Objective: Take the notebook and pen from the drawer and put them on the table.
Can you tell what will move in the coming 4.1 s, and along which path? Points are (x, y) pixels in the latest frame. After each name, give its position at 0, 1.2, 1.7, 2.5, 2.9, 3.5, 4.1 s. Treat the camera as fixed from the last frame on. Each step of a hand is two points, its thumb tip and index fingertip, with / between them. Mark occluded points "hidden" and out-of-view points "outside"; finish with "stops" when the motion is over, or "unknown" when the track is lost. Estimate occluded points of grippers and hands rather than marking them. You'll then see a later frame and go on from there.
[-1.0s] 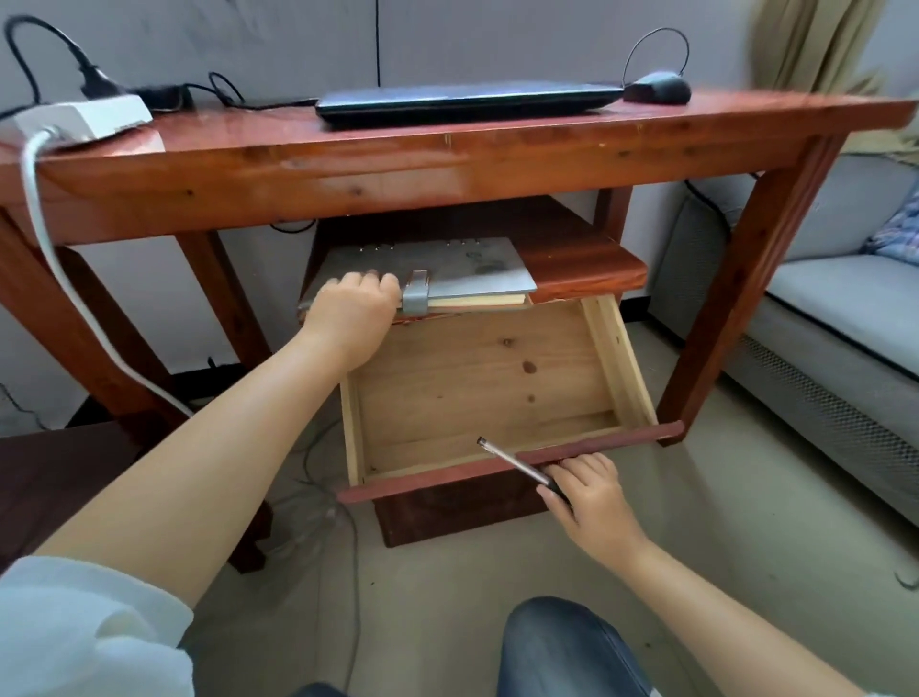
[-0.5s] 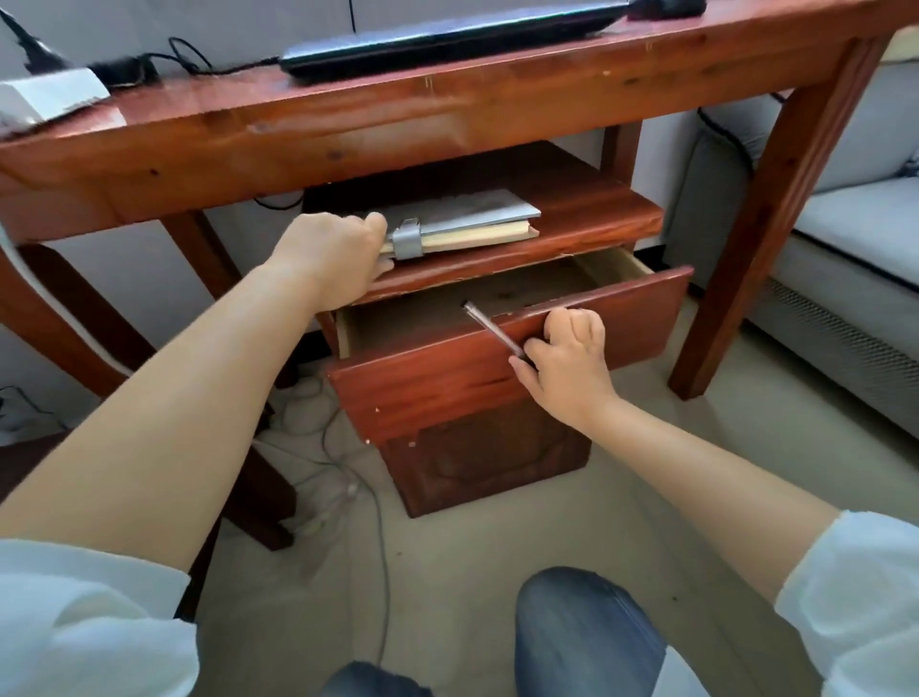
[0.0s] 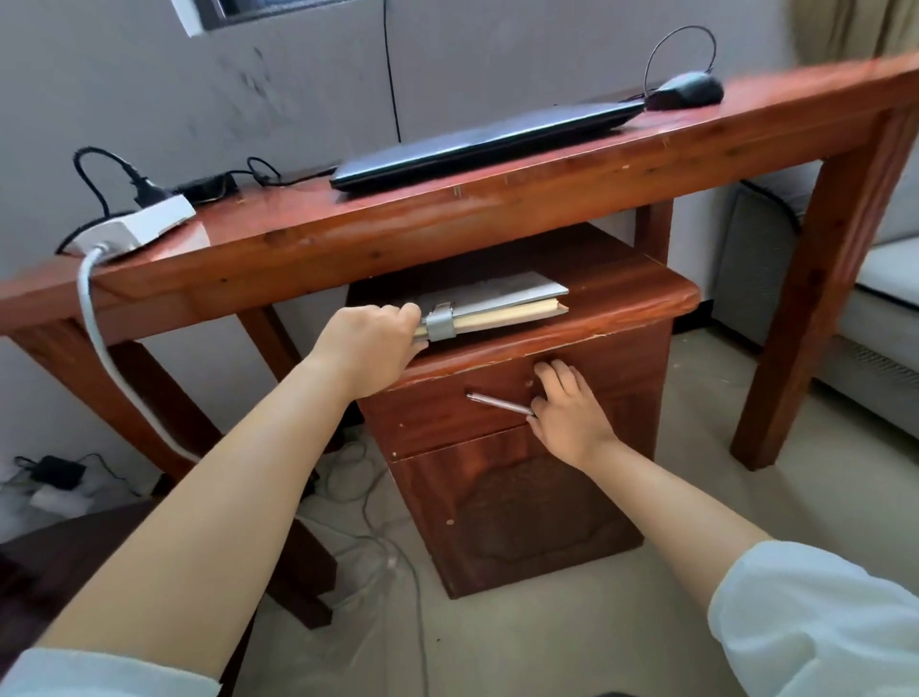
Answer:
gray ring-bound notebook: (459, 308) (82, 29) outside (240, 168) (232, 176) stops
clear pen with black grip: (511, 407) (381, 39) (341, 29) (338, 122) (298, 173) (317, 174) (317, 169)
left hand: (428, 331)/(408, 313) (43, 166)/outside (141, 23)/(139, 27) (274, 178)/(251, 197) (268, 204)/(252, 203) (263, 193)/(253, 195) (270, 202)/(288, 198)
right hand: (527, 413)/(537, 408) (398, 81)/(413, 38) (356, 63)/(363, 32) (346, 147)/(354, 117) (302, 170)/(315, 190) (314, 169)/(339, 180) (292, 184)/(313, 197)

